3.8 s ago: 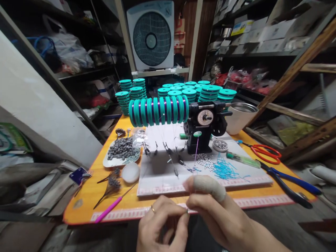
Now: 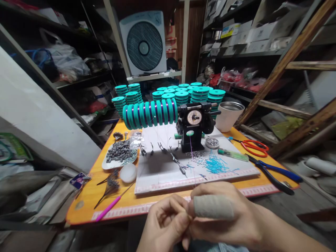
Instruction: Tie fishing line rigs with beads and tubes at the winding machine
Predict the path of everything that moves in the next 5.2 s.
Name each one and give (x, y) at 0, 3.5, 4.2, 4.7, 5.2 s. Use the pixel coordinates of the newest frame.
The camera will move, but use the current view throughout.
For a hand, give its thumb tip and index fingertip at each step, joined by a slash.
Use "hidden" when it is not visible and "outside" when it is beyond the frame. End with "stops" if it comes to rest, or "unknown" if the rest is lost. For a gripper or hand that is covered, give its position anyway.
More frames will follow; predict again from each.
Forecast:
fishing line rig with gray sinker: (182, 170) (177, 174) (178, 174) (175, 174) (175, 175)
left hand: (191, 213)/(189, 231) (189, 217)/(186, 234) (177, 216)/(186, 224) (185, 210)/(186, 218) (180, 186)/(183, 188)
right hand: (189, 228)/(195, 225) (193, 218)/(198, 230) (195, 210)/(181, 205) (192, 210)/(184, 220) (191, 210)/(184, 207)

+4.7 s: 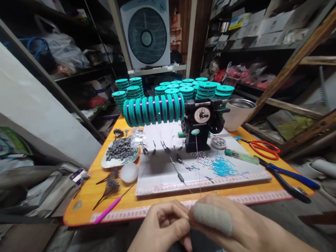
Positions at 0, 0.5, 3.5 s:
left hand: (193, 221)/(193, 228) (188, 192)/(189, 193) (180, 227)/(181, 227)
right hand: (203, 224)/(192, 231) (198, 217)/(190, 214) (198, 224)/(186, 219)

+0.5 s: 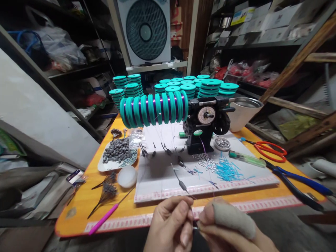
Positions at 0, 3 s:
left hand: (193, 204)/(194, 204) (184, 243)/(186, 245)
right hand: (204, 229)/(195, 227) (205, 241)/(191, 234)

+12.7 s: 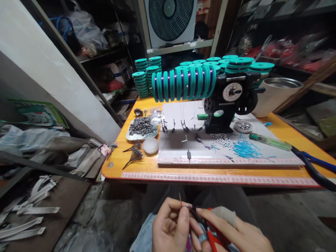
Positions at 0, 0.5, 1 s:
pink-handled needle tool: (188, 239) (187, 235) (183, 226)
fishing line rig with gray sinker: (189, 155) (184, 155) (180, 152)
left hand: (192, 208)/(191, 211) (185, 201)/(191, 211) (182, 197)/(189, 203)

